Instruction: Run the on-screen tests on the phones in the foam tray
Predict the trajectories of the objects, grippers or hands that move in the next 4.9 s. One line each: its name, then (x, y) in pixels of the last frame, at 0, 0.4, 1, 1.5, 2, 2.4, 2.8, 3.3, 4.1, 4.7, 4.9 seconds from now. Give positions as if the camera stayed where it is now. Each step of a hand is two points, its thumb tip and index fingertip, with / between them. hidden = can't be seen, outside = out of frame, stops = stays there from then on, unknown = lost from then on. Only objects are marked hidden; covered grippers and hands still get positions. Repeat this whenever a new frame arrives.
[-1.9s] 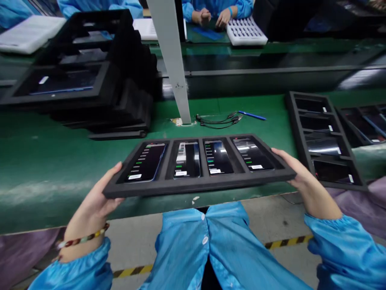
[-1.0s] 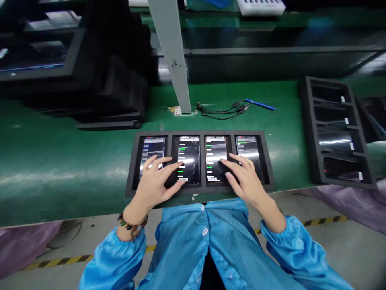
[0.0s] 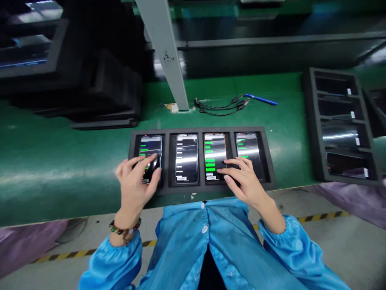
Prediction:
left hand: (159, 170)/(156, 157) (147, 173)/(147, 169) (145, 173)/(144, 165) (142, 174)/(146, 171) (139, 173)/(142, 166) (140, 172)/(142, 166) (133, 171)/(137, 162) (136, 171)/(138, 158) stops
right hand: (225, 177)/(216, 171) (189, 182)/(182, 174) (190, 188)/(181, 183) (190, 185)/(181, 179) (190, 184)/(182, 178) (196, 178)/(184, 169) (195, 179)/(182, 171) (224, 169)/(212, 159) (227, 170)/(215, 161) (227, 173)/(213, 165) (236, 173)/(222, 165)

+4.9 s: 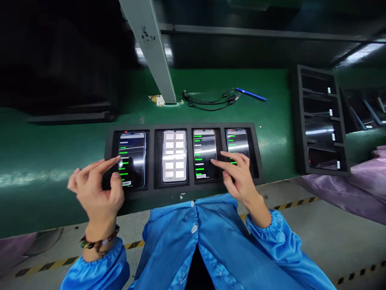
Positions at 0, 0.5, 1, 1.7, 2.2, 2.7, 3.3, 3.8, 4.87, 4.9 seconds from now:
left hand: (119, 172)/(116, 160) (121, 171)/(118, 160) (121, 171)/(119, 159) (119, 170)/(118, 157) (121, 170)/(119, 158) (109, 166)/(96, 152) (124, 166)/(111, 153) (123, 159)/(120, 146) (125, 165)/(129, 150) (126, 167)/(130, 152)
right hand: (227, 171)/(213, 163) (243, 171)/(229, 161) (253, 163)/(241, 155) (250, 161)/(242, 151) (250, 160)/(244, 145) (254, 163)/(250, 149) (258, 153)/(260, 136) (222, 157)/(215, 142) (179, 156)/(165, 150) (179, 158)/(166, 151)

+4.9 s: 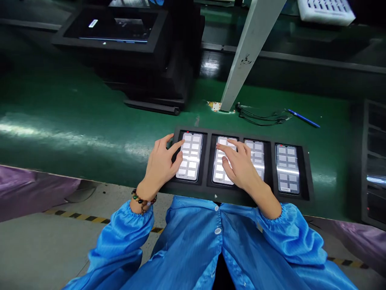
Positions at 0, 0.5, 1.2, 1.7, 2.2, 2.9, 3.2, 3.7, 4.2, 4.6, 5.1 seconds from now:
left hand: (180, 153)/(184, 141) (173, 183)/(180, 174) (188, 188)/(198, 180) (187, 169)/(199, 158) (192, 146)/(201, 136) (181, 144)/(188, 134) (186, 147)/(194, 137) (182, 171)/(192, 164) (175, 177)/(185, 170) (173, 174)/(179, 162) (187, 181)/(196, 171)
right hand: (226, 158)/(215, 149) (224, 192)/(211, 185) (244, 196)/(232, 187) (241, 174)/(232, 160) (241, 154)/(233, 140) (238, 152)/(229, 140) (232, 154)/(223, 142) (233, 183)/(220, 172) (234, 186)/(223, 172) (233, 166)/(224, 153) (229, 187)/(218, 175)

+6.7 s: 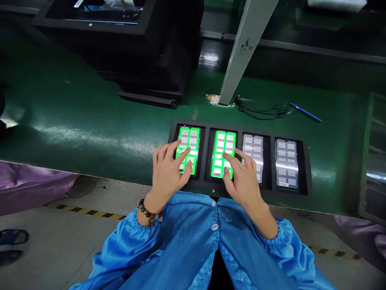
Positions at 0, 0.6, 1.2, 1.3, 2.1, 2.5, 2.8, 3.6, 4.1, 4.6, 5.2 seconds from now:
left hand: (187, 161)/(191, 150) (191, 156)/(194, 145) (194, 148)/(197, 137) (194, 148)/(198, 138) (241, 148)/(242, 136) (241, 145)/(239, 134) (237, 160)/(238, 148) (233, 188)/(234, 180) (245, 191)/(249, 184) (245, 186)/(254, 178) (250, 157)/(255, 147)
right hand: (226, 169)/(219, 156) (222, 162)/(217, 150) (219, 153)/(210, 143) (224, 153)/(216, 143) (304, 162)/(304, 147) (278, 158)/(271, 146) (275, 173)/(268, 161) (277, 207)/(266, 194) (297, 213)/(287, 198) (298, 204)/(291, 185) (299, 172)/(290, 157)

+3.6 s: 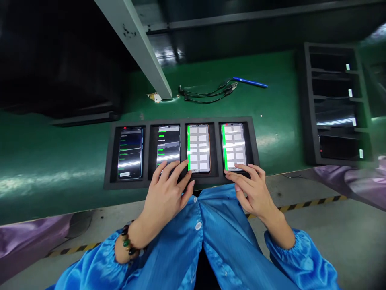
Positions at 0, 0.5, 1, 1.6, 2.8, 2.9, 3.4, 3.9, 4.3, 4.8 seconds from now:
left hand: (191, 181)/(192, 173) (205, 180)/(209, 172) (205, 176)/(213, 165) (203, 146)/(207, 134) (194, 141)/(198, 131) (193, 145)/(198, 133) (193, 172)/(202, 161) (188, 177)/(198, 169) (200, 173)/(207, 163) (187, 164)/(191, 157)
right hand: (238, 185)/(224, 177) (258, 184)/(244, 174) (257, 175)/(245, 160) (252, 145)/(241, 133) (240, 137)/(230, 128) (239, 140)/(230, 131) (244, 168)/(232, 157) (245, 181)/(233, 167) (245, 175)/(235, 160) (238, 168)/(227, 154)

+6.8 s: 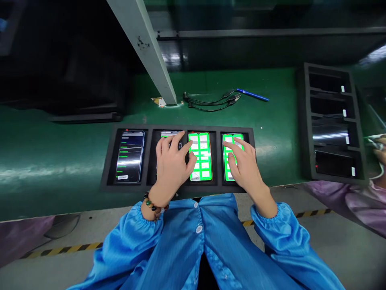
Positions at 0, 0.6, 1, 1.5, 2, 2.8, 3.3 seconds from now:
blue pen: (253, 95) (253, 95) (250, 94) (249, 178) (300, 195) (268, 195) (265, 195)
blue pen cap: hidden hidden (239, 91) (235, 190) (219, 214) (199, 184) (199, 185)
left hand: (190, 153)/(193, 143) (159, 146)/(161, 132) (111, 158)/(109, 150) (229, 208)/(223, 193) (219, 215)/(207, 221) (199, 186)/(191, 196) (199, 185)/(192, 195)
right hand: (231, 155)/(221, 145) (259, 135)/(253, 128) (245, 92)/(246, 91) (246, 180)/(234, 184) (293, 191)/(287, 201) (248, 176)/(259, 192) (248, 177)/(258, 193)

